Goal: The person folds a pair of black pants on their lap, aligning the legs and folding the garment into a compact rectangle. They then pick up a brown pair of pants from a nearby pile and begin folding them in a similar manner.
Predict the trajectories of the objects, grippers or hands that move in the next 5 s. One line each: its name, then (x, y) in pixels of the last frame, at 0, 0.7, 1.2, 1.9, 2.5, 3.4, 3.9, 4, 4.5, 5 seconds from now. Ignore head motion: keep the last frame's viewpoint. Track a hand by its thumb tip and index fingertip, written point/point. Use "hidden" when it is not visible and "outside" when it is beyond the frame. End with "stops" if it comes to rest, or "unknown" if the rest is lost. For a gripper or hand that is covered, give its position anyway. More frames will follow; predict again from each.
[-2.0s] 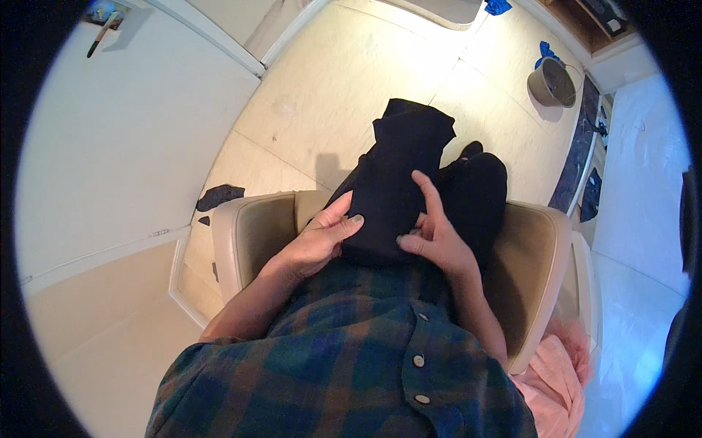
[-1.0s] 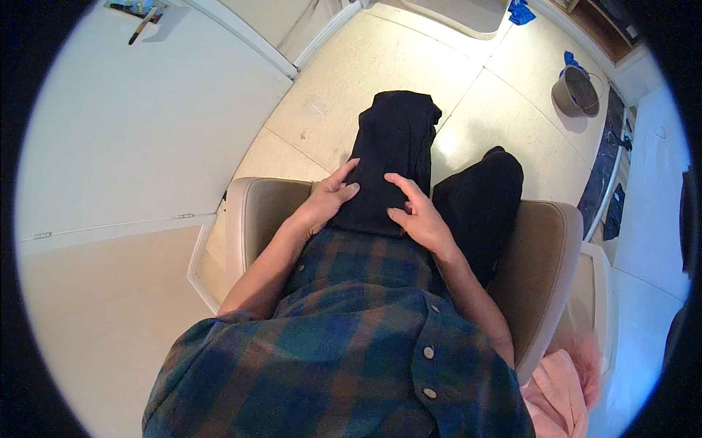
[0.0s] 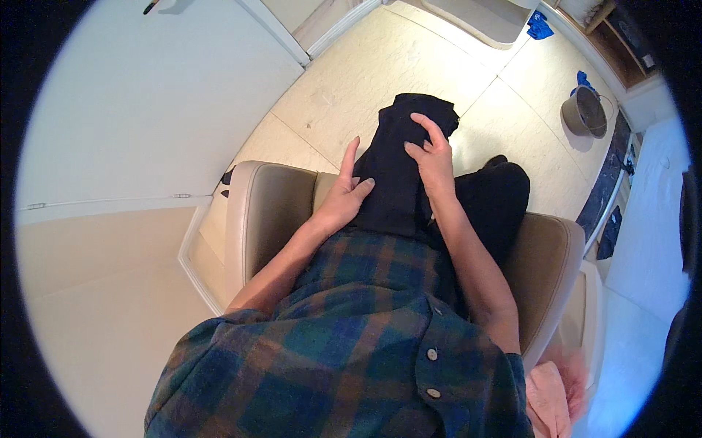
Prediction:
black pants: (399, 164) (404, 163) (414, 156) (398, 165) (406, 152) (428, 123) (423, 141) (422, 141) (420, 144) (414, 121)
left hand: (372, 185)/(364, 148) (351, 223)/(383, 198) (373, 170)/(382, 164) (301, 150)/(331, 142) (359, 100)/(379, 92) (438, 61)/(442, 62) (430, 88)/(433, 85) (430, 93)/(433, 89) (443, 91)/(437, 101) (422, 54)/(424, 56)
right hand: (406, 146)/(412, 118) (438, 166)/(415, 137) (426, 170)/(414, 133) (425, 235)/(412, 201) (403, 229)/(413, 224) (424, 161)/(436, 148) (419, 181)/(428, 171) (427, 183)/(435, 177) (439, 194)/(453, 197) (446, 172)/(444, 169)

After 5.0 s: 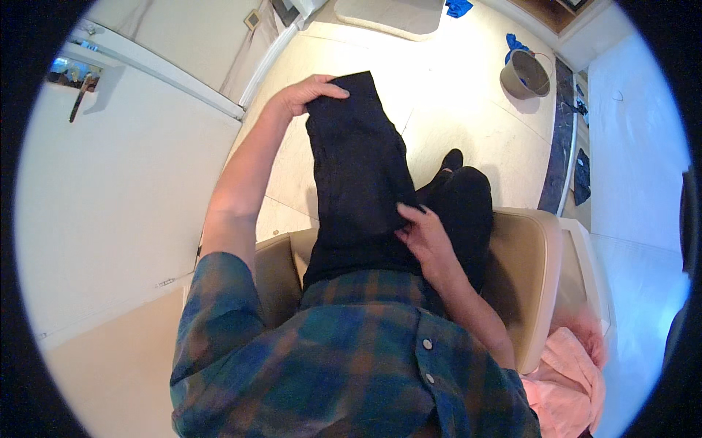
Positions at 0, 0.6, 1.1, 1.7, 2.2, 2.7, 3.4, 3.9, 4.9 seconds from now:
black pants: (360, 164) (477, 193) (520, 196) (536, 183) (571, 215) (564, 148) (510, 111) (523, 127) outside
left hand: (349, 93)/(352, 90) (327, 79)/(337, 77) (345, 97)/(351, 68) (373, 129)/(389, 113) (377, 145)/(397, 130) (416, 136)/(426, 121) (448, 99)/(459, 96) (481, 107)/(485, 106) outside
right hand: (404, 205)/(401, 200) (493, 197)/(466, 178) (502, 209)/(503, 198) (551, 212)/(546, 198) (571, 213)/(562, 197) (578, 210)/(574, 196) (560, 221)/(557, 219) (540, 231)/(530, 236) outside

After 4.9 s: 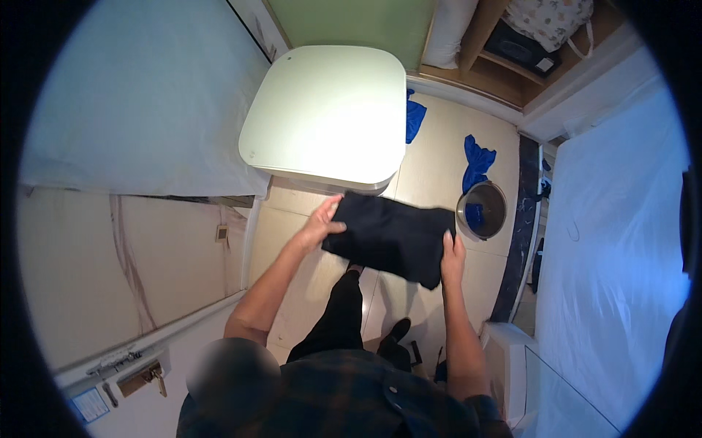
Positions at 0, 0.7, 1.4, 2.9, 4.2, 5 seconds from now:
black pants: (391, 238) (354, 131) stops
left hand: (344, 230)/(344, 198) (333, 147)/(330, 120) (413, 301)/(420, 300) (411, 419)/(414, 420) (455, 435)/(457, 436) outside
right hand: (447, 233)/(443, 238) (409, 196)/(410, 195) (422, 305)/(420, 302) (410, 419)/(409, 416) outside outside

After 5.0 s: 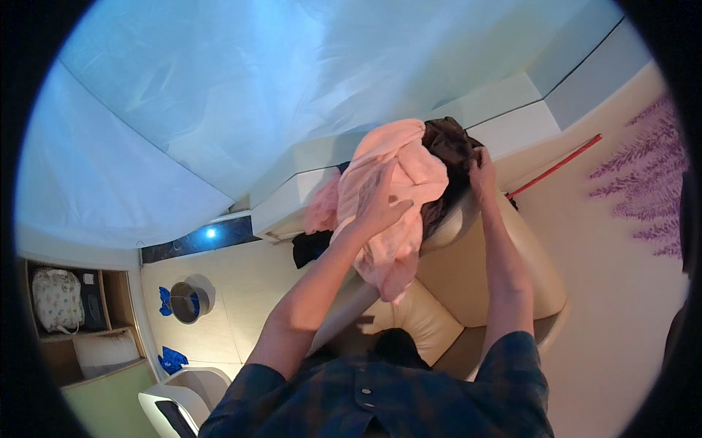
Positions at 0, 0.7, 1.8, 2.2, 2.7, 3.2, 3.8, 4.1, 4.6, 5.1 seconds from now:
brown pants: (450, 153) (465, 155) (465, 145) (462, 145) (456, 150) (454, 153) (447, 163) (451, 148) (450, 130) (452, 159)
light pink fleece garment: (386, 197) (372, 208) (389, 193) (391, 191) (389, 192) (396, 193) (413, 198) (429, 177) (423, 136) (450, 152)
left hand: (408, 200)/(395, 160) (423, 189)/(401, 154) (429, 197)/(407, 158) (436, 201)/(412, 165) (437, 201)/(415, 166) (424, 211)/(410, 178) (393, 157)/(392, 149) (392, 106)/(391, 97) (414, 33)/(408, 25) (416, 82)/(411, 77)
right hand: (471, 157)/(473, 150) (447, 172)/(448, 162) (467, 163)/(465, 156) (483, 156)/(480, 154) (479, 157)/(479, 154) (472, 155)/(472, 148) (474, 157)/(482, 141) (467, 165)/(479, 143) (458, 171)/(467, 149) (460, 147)/(453, 145)

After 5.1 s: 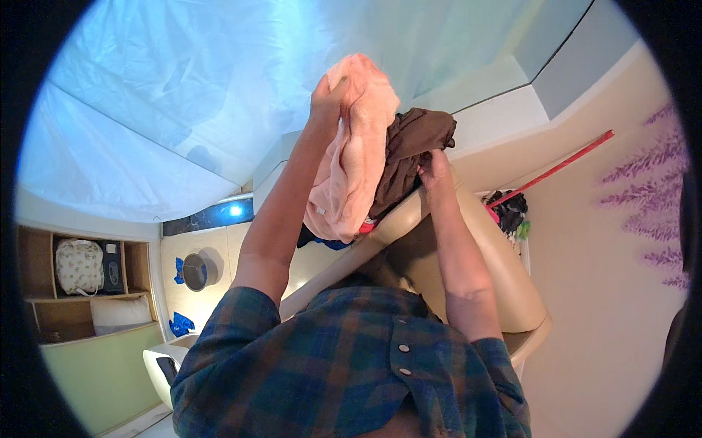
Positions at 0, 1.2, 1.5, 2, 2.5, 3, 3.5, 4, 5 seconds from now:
brown pants: (411, 151) (504, 152) (432, 202) (436, 196) (414, 195) (433, 206) (439, 203) (426, 213) (444, 212)
light pink fleece garment: (353, 148) (352, 171) stops
left hand: (347, 78)/(350, 73) (377, 169)/(380, 143) (411, 172)/(411, 164) (396, 186)/(398, 184) (357, 179)/(360, 169) (434, 295)/(444, 285) (423, 221)/(422, 213) (414, 259)/(417, 252) (425, 203)/(432, 210)
right hand: (425, 139)/(420, 137) (579, 139)/(555, 107) (441, 210)/(443, 189) (390, 249)/(403, 210) (438, 233)/(436, 225) (473, 194)/(464, 184) (386, 274)/(395, 269) (459, 186)/(472, 175) (397, 263)/(400, 257)

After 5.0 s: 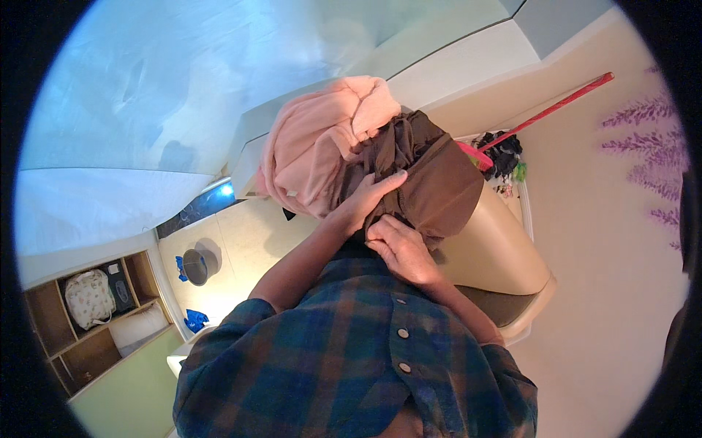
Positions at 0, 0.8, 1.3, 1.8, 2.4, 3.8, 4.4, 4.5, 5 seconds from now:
brown pants: (421, 177) (418, 177) (413, 178) (399, 176) (417, 179) (411, 181) (428, 178) (426, 174) (403, 153)
left hand: (398, 169)/(409, 174) (384, 171)/(396, 164) (380, 181)/(385, 159) (345, 180)/(350, 164) (371, 202)/(364, 173) (389, 194)/(383, 155) (401, 179)/(402, 170) (395, 171)/(401, 161) (379, 116)/(390, 100)
right hand: (373, 242)/(376, 236) (431, 214)/(436, 212) (418, 181)/(430, 155) (406, 159)/(420, 154) (511, 127)/(511, 131) (410, 175)/(417, 181) (510, 96)/(509, 98) (499, 94)/(497, 91) (417, 179)/(422, 172)

